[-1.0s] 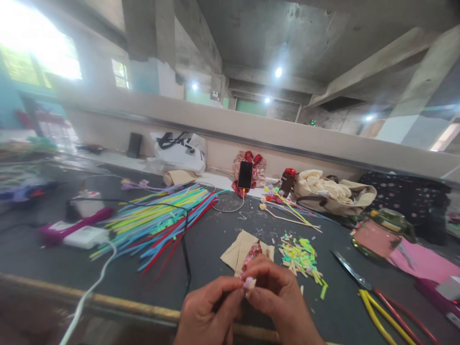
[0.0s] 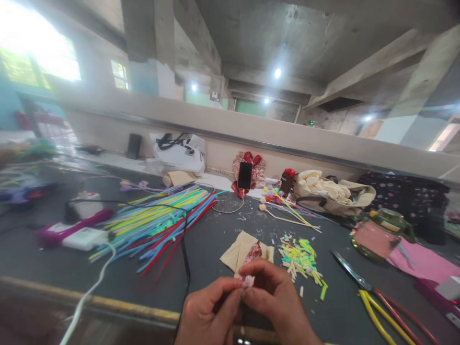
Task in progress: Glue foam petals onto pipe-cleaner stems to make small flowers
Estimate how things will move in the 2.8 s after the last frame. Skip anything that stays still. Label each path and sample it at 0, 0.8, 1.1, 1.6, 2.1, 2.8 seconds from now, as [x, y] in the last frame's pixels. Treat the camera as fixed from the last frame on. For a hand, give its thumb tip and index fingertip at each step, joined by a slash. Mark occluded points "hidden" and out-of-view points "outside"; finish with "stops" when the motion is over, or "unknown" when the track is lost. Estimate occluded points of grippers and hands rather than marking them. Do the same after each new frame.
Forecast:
lilac pipe-cleaner stem with flower bud: [245, 285] [233, 270] [235, 269] [209, 284] [220, 285] [209, 291]
pink hot glue gun: [253, 257] [253, 257] [253, 257] [253, 257] [253, 257] [261, 276]
right hand: [246, 299]/[242, 278] [236, 273]/[234, 270] [234, 276]/[235, 268] [224, 288]/[222, 298] [214, 289]/[215, 303] [262, 292]/[259, 273]

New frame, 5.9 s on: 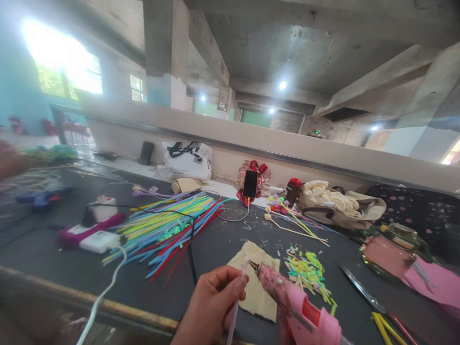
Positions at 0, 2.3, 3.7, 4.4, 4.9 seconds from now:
lilac pipe-cleaner stem with flower bud: [236, 303] [227, 295] [234, 306] [227, 306] [222, 310]
pink hot glue gun: [296, 305] [268, 298] stops
left hand: [247, 275]/[243, 290] [240, 277]/[234, 291] [238, 268]/[238, 293] [234, 270]/[232, 296] [237, 269]/[232, 293]
right hand: [285, 293]/[269, 281] [299, 238]/[298, 238] [241, 275]/[244, 281] [242, 271]/[241, 279] [250, 277]/[248, 284]

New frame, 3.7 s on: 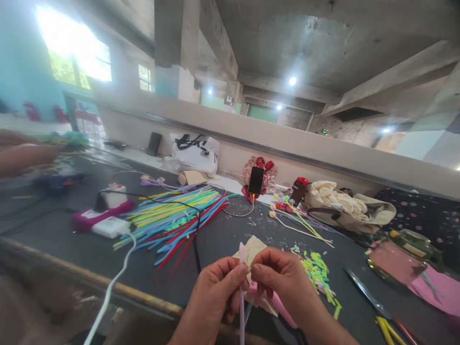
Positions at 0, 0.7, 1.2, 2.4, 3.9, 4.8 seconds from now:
lilac pipe-cleaner stem with flower bud: [241, 299] [235, 298] [230, 302] [219, 310] [223, 302] [226, 310]
left hand: [246, 262]/[245, 287] [242, 264]/[239, 289] [245, 263]/[239, 286] [254, 277]/[248, 301] [242, 282]/[241, 295] [244, 290]/[243, 306]
right hand: [249, 270]/[252, 275] [250, 265]/[248, 273] [257, 272]/[256, 278] [261, 272]/[259, 277] [253, 292]/[247, 255] [248, 300]/[242, 273]

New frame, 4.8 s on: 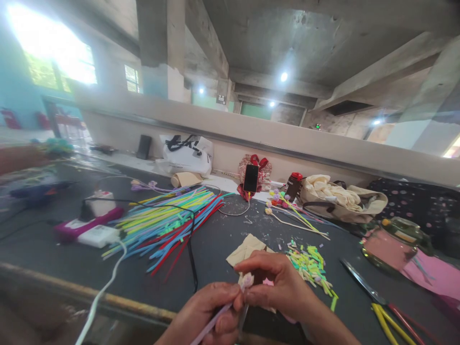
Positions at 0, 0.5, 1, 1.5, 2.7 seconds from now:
lilac pipe-cleaner stem with flower bud: [220, 313] [219, 315] [216, 313] [235, 286] [209, 304]
small cream petal piece: [247, 281] [246, 282] [242, 276] [244, 278] [234, 263]
left hand: [239, 291]/[237, 307] [239, 294]/[238, 309] [238, 280]/[238, 301] [238, 290]/[236, 306] [239, 264]/[234, 279]
right hand: [242, 301]/[236, 274] [248, 291]/[243, 280] [264, 262]/[251, 255] [247, 299]/[243, 271] [293, 279]/[300, 304]

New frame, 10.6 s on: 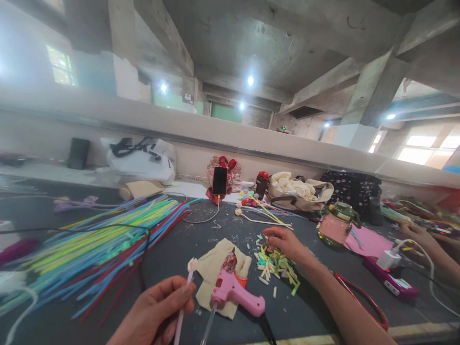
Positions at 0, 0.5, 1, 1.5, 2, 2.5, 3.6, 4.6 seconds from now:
lilac pipe-cleaner stem with flower bud: [189, 312] [194, 316] [187, 330] [188, 334] [187, 340] [183, 339] [163, 344] outside
small cream petal piece: [196, 267] [199, 268] [193, 276] [194, 277] [199, 281] [198, 281] [209, 293] [209, 301]
small cream petal piece: hidden [224, 277] [202, 296] [201, 303] [202, 309] [204, 307] [212, 286] [212, 295]
right hand: [265, 238]/[263, 237] [227, 270]/[227, 272] [208, 294]/[211, 294] [203, 301]/[204, 306] [205, 306]/[207, 312] [207, 303]/[206, 302] [219, 280]/[217, 287] [216, 290]/[212, 297]

